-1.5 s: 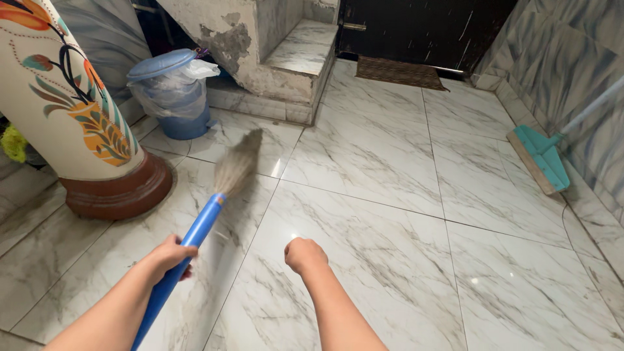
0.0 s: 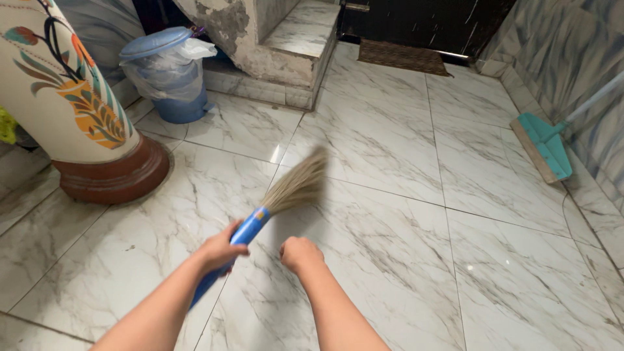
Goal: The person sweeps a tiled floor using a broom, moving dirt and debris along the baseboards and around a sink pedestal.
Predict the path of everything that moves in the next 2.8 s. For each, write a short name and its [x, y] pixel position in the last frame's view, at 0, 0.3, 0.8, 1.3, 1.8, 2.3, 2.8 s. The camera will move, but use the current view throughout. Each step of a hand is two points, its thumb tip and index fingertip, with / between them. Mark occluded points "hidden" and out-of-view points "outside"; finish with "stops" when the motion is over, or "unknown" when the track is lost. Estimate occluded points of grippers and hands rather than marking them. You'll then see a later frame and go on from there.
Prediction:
grass broom with blue handle: [250, 228] [175, 226] [236, 215] outside hidden outside outside
left hand: [246, 255]/[244, 223] [183, 248]/[163, 224] [226, 248]/[228, 214] [234, 41]/[226, 13] unknown
right hand: [288, 259]/[282, 258] [297, 267]/[290, 267] [257, 250]/[260, 247] [377, 131]/[369, 115] unknown

